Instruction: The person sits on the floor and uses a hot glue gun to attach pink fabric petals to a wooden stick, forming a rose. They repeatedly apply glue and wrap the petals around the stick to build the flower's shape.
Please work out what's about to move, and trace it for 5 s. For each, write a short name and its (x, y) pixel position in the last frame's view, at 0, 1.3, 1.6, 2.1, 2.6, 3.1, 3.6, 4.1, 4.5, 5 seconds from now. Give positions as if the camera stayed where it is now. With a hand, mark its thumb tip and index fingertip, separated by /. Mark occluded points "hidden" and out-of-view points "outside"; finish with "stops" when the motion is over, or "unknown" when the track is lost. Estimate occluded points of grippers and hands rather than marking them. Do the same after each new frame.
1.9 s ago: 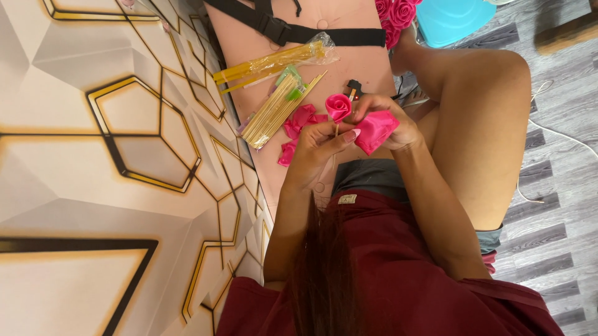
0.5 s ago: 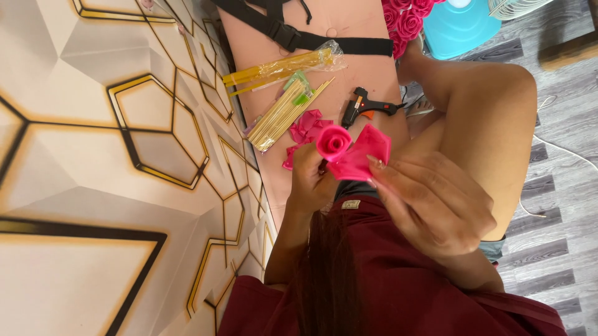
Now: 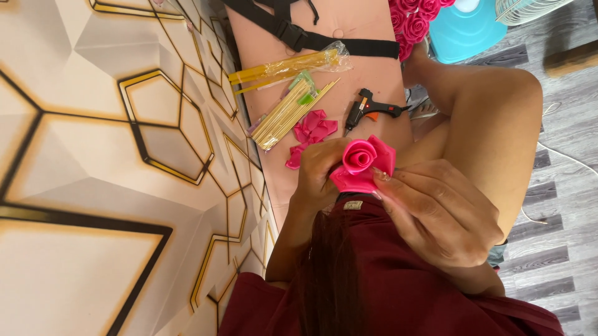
pink fabric rose on a wooden stick: (359, 157) (351, 182) (369, 182) (374, 184) (382, 185) (388, 184) (387, 186) (393, 198) (409, 201) (417, 192)
pink fabric petal: (377, 163) (370, 174) (380, 165) (382, 165) (381, 164) (364, 186) (363, 186) (367, 195) (380, 198) (392, 194)
left hand: (363, 178)/(365, 152) (366, 169)/(359, 170) (362, 176)/(365, 169) (356, 181)/(361, 171) (361, 180)/(361, 172) (365, 177)/(363, 168) (365, 179)/(368, 167) (371, 188)/(378, 185) (385, 186)/(395, 193) (385, 182)/(394, 180)
right hand: (378, 182)/(381, 178) (397, 203)/(400, 196) (412, 177)/(395, 155) (400, 169)/(385, 153) (406, 163)/(390, 153) (408, 167)/(391, 156) (407, 180)/(388, 162) (408, 199)/(391, 173) (421, 204)/(414, 179) (438, 181)/(416, 173)

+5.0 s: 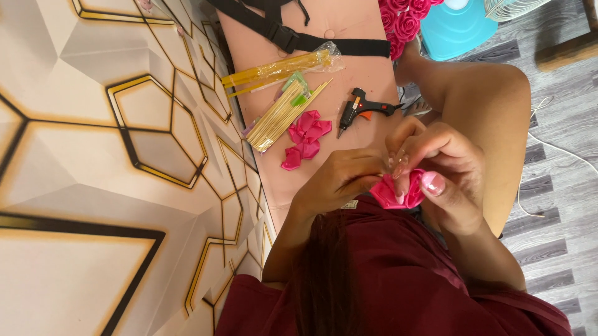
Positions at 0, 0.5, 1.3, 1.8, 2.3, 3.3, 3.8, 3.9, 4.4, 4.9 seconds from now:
pink fabric rose on a wooden stick: (409, 189) (415, 194) (407, 173) (403, 160) (397, 155) (395, 155) (387, 148) (386, 141) (379, 142) (368, 154)
left hand: (378, 181)/(388, 179) (384, 186)/(397, 181) (385, 175)/(382, 172) (382, 166)/(380, 152) (377, 162)/(376, 145) (377, 166)/(386, 151) (372, 158)/(380, 144) (368, 157)/(378, 147) (360, 154)/(370, 137) (354, 161)/(364, 153)
right hand: (428, 178)/(407, 171) (438, 181)/(413, 180) (377, 182)/(429, 173) (381, 168)/(414, 164) (380, 168)/(406, 158) (398, 164)/(397, 161) (389, 163)/(390, 151) (389, 157)/(394, 148) (383, 154)/(384, 149) (379, 166)/(368, 161)

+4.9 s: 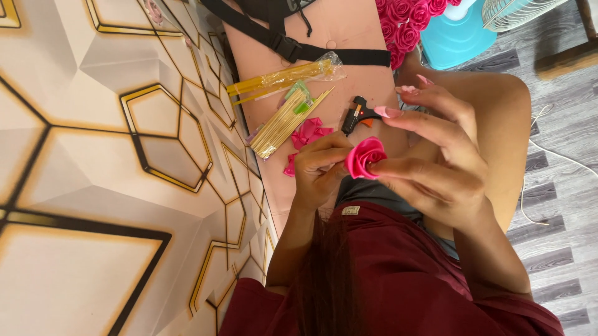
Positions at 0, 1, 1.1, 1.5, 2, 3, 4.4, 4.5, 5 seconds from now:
pink fabric rose on a wooden stick: (366, 159) (366, 159) (366, 163) (367, 179) (368, 187) (288, 136) (318, 107) (316, 107) (292, 106)
pink fabric petal: hidden hidden hidden hidden hidden hidden (323, 127) (323, 120) (314, 110)
left hand: (353, 166)/(363, 158) (355, 168)/(364, 158) (353, 172)/(363, 163) (352, 175)/(360, 159) (352, 179)/(355, 169) (291, 137)/(288, 140) (335, 124)/(323, 121) (332, 121)/(323, 120) (309, 120)/(306, 117)
right hand: (376, 169)/(366, 165) (372, 173)/(368, 168) (375, 182)/(373, 171) (375, 214)/(369, 148) (355, 206)/(355, 172) (311, 162)/(305, 162) (332, 121)/(332, 117) (333, 121)/(333, 118) (360, 117)/(369, 101)

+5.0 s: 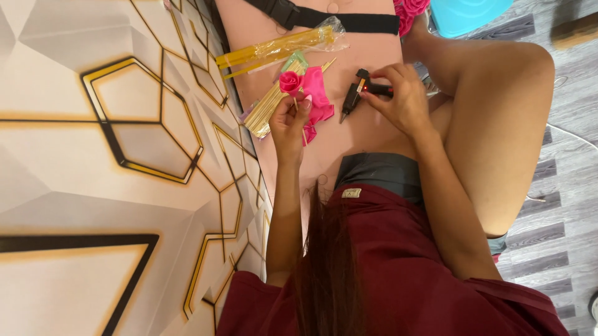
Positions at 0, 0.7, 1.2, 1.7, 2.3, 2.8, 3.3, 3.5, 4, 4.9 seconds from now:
pink fabric petal: (314, 88) (316, 86) (313, 84) (312, 84) (311, 83) (315, 85) (319, 88) stops
black hot glue gun: (364, 89) (369, 88) (377, 75) (367, 77) (375, 75) (384, 71) (394, 64) (399, 59) (405, 52) (421, 46)
right hand: (364, 95)/(374, 77) (368, 104)/(384, 84) (375, 88)/(395, 76) (367, 88)/(386, 78) (373, 88)/(389, 80) (382, 84)/(399, 75) (391, 77)/(406, 67) (398, 72)/(411, 67) (404, 67)/(418, 57) (400, 60)/(425, 58)

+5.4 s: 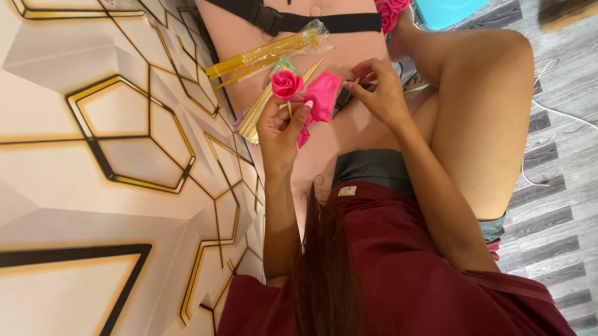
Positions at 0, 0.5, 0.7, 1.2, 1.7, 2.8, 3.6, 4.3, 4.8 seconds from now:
pink fabric rose on a wooden stick: (286, 85) (317, 92) (329, 88) (316, 85) (333, 93) (349, 110) (339, 120) (330, 142) (339, 159)
pink fabric petal: (322, 95) (356, 109) (362, 114) (360, 113) (351, 136) (362, 137) (362, 141) (360, 156) (367, 151)
black hot glue gun: (349, 91) (366, 87) stops
left hand: (309, 104)/(300, 92) (341, 113)/(320, 93) (342, 116)/(328, 95) (315, 109)/(323, 101) (330, 122)/(337, 115) (334, 147)/(348, 130) (327, 142)/(340, 134) (319, 151)/(333, 137) (329, 159)/(339, 144)
right hand: (346, 84)/(354, 70) (348, 115)/(333, 106) (363, 112)/(354, 106) (370, 118)/(376, 106) (369, 137)/(373, 134) (383, 140)/(385, 140) (377, 144)/(376, 145) (371, 161)/(375, 154) (388, 168)/(378, 160)

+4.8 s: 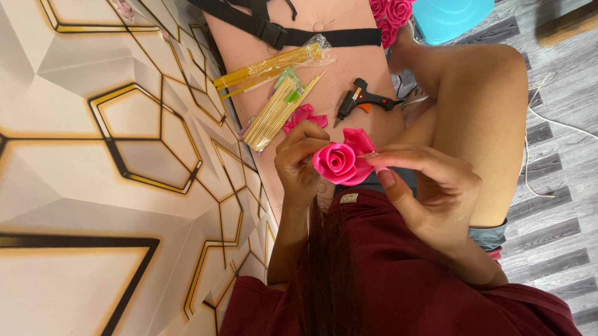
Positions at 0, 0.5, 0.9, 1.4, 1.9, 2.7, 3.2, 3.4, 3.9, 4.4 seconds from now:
pink fabric rose on a wooden stick: (335, 161) (345, 170) (352, 174) (354, 174) (349, 169) (356, 176) (361, 178) (362, 180) (364, 187) (368, 191)
left hand: (326, 161)/(336, 148) (328, 174)/(339, 154) (327, 176)/(342, 154) (329, 173)/(344, 155) (329, 170)/(342, 153) (335, 172)/(350, 159) (338, 170)/(353, 158) (342, 172)/(354, 161) (345, 177)/(356, 168) (350, 179)/(358, 170)
right hand: (381, 168)/(371, 161) (378, 162)/(393, 147) (377, 159)/(393, 139) (377, 160)/(390, 139) (378, 161)/(378, 131) (377, 167)/(383, 133) (377, 172)/(379, 137) (370, 182)/(378, 137) (376, 190)/(375, 151) (372, 187)/(373, 153)

